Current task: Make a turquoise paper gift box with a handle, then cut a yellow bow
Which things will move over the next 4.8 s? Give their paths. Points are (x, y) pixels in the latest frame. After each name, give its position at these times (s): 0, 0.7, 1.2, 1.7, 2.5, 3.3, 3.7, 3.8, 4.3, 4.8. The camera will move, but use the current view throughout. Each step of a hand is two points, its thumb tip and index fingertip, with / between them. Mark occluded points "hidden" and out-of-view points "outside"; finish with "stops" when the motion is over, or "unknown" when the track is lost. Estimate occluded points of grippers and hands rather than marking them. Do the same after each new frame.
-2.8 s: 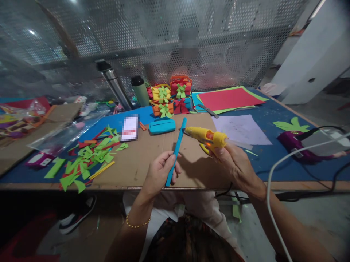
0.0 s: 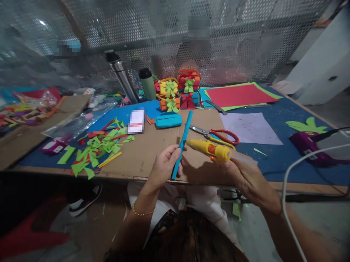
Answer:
yellow hot glue gun: (210, 150) (208, 154) (208, 154) (207, 164) (208, 168) (209, 180) (211, 183) (211, 183) (211, 187) (211, 187)
right hand: (221, 159)/(213, 170) (220, 164)/(218, 176) (220, 164)/(218, 176) (220, 173)/(216, 184) (220, 177)/(222, 189) (222, 188)/(224, 197) (223, 192)/(219, 197) (224, 192)/(219, 198) (223, 197)/(217, 197) (225, 196)/(220, 198)

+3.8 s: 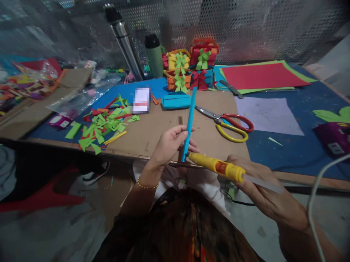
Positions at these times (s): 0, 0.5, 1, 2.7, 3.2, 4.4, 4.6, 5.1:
turquoise paper strip: (190, 124) (190, 123) (190, 123) (187, 120) (183, 99) (191, 104) (190, 103) (198, 117)
yellow hot glue gun: (219, 167) (217, 170) (217, 171) (308, 121) (283, 129) (296, 130) stops
left hand: (192, 131)/(194, 130) (193, 131)/(194, 131) (193, 132)/(194, 131) (193, 128)/(191, 128) (198, 110)/(195, 110) (210, 125)/(204, 132) (211, 127)/(203, 134) (208, 135)/(201, 141)
right hand: (234, 177)/(225, 181) (231, 181)/(222, 181) (234, 180)/(227, 182) (299, 136)/(300, 133) (260, 135)/(267, 124) (209, 144)/(207, 144) (210, 141)/(212, 152) (214, 134)/(208, 135)

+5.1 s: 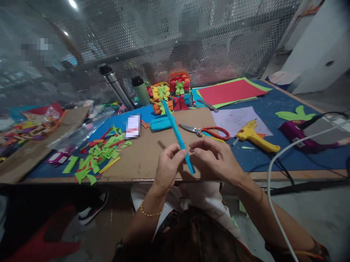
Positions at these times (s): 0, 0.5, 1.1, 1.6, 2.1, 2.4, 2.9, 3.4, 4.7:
turquoise paper strip: (178, 136) (190, 143) (190, 153) (189, 157) (186, 169) (185, 174) (183, 177) (185, 177) (187, 158)
left hand: (189, 150)/(186, 156) (196, 159)/(189, 166) (194, 157)/(191, 167) (196, 151)/(192, 161) (196, 149)/(191, 158) (196, 154)/(192, 163) (197, 148)/(194, 155) (194, 149)/(196, 158) (172, 140)/(174, 145)
right hand: (193, 148)/(190, 149) (190, 146)/(194, 152) (187, 142)/(196, 149) (189, 141)/(198, 149) (189, 145)/(198, 151) (194, 137)/(197, 143) (195, 135)/(198, 148) (195, 141)/(199, 146) (193, 167)/(196, 172)

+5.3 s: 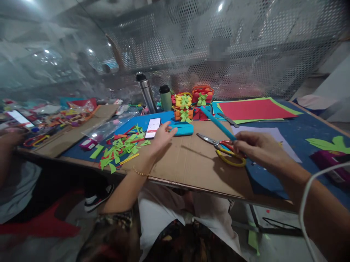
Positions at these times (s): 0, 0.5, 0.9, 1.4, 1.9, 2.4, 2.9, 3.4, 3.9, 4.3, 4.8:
turquoise paper strip: (229, 134) (213, 126) (216, 134) (213, 135) (213, 135) (213, 135) (213, 135) (213, 135) (213, 135) (216, 136) (225, 156)
turquoise paper box: (182, 130) (185, 130) (184, 130) (187, 149) (186, 156) (203, 117) (199, 123) (191, 123) (179, 117) (178, 116) (184, 121)
left hand: (180, 127)/(176, 126) (180, 129)/(176, 126) (175, 128)/(176, 125) (188, 145)/(193, 139) (196, 148)/(195, 133) (192, 139)/(193, 136) (199, 135)/(199, 134) (193, 130)/(189, 129) (180, 122)/(177, 122) (180, 122)/(177, 123) (186, 127)/(182, 127)
right hand: (233, 145)/(234, 152) (215, 130)/(213, 133) (216, 131)/(214, 134) (201, 130)/(201, 135) (198, 153)/(200, 153) (212, 128)/(217, 127) (207, 135)/(210, 135) (208, 132)/(208, 129) (224, 128)/(226, 133) (207, 132)/(209, 132) (230, 162)/(229, 165)

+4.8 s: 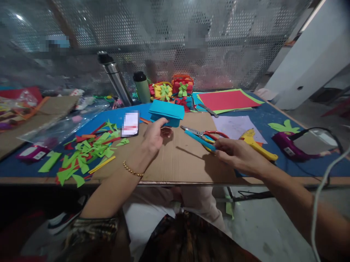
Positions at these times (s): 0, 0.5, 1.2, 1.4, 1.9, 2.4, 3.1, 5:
turquoise paper strip: (212, 148) (211, 161) (211, 166) stops
yellow hot glue gun: (254, 143) (254, 143) (252, 143) (251, 142) (231, 147) (231, 140) (239, 129) (228, 153)
turquoise paper box: (167, 114) (172, 118) (174, 119) (174, 120) (176, 122) (185, 128) (187, 128) (190, 130)
left hand: (169, 121)/(165, 121) (174, 125)/(170, 126) (175, 126)/(173, 127) (175, 126)/(173, 127) (177, 129)/(176, 130) (185, 136)/(185, 137) (186, 136)/(186, 139) (191, 139)/(189, 142)
right hand: (215, 153)/(214, 155) (216, 164)/(212, 165) (253, 149)/(255, 148) (251, 148)/(256, 153) (235, 155)/(229, 160) (228, 148)/(214, 148) (241, 135)/(222, 141) (232, 161)/(224, 165)

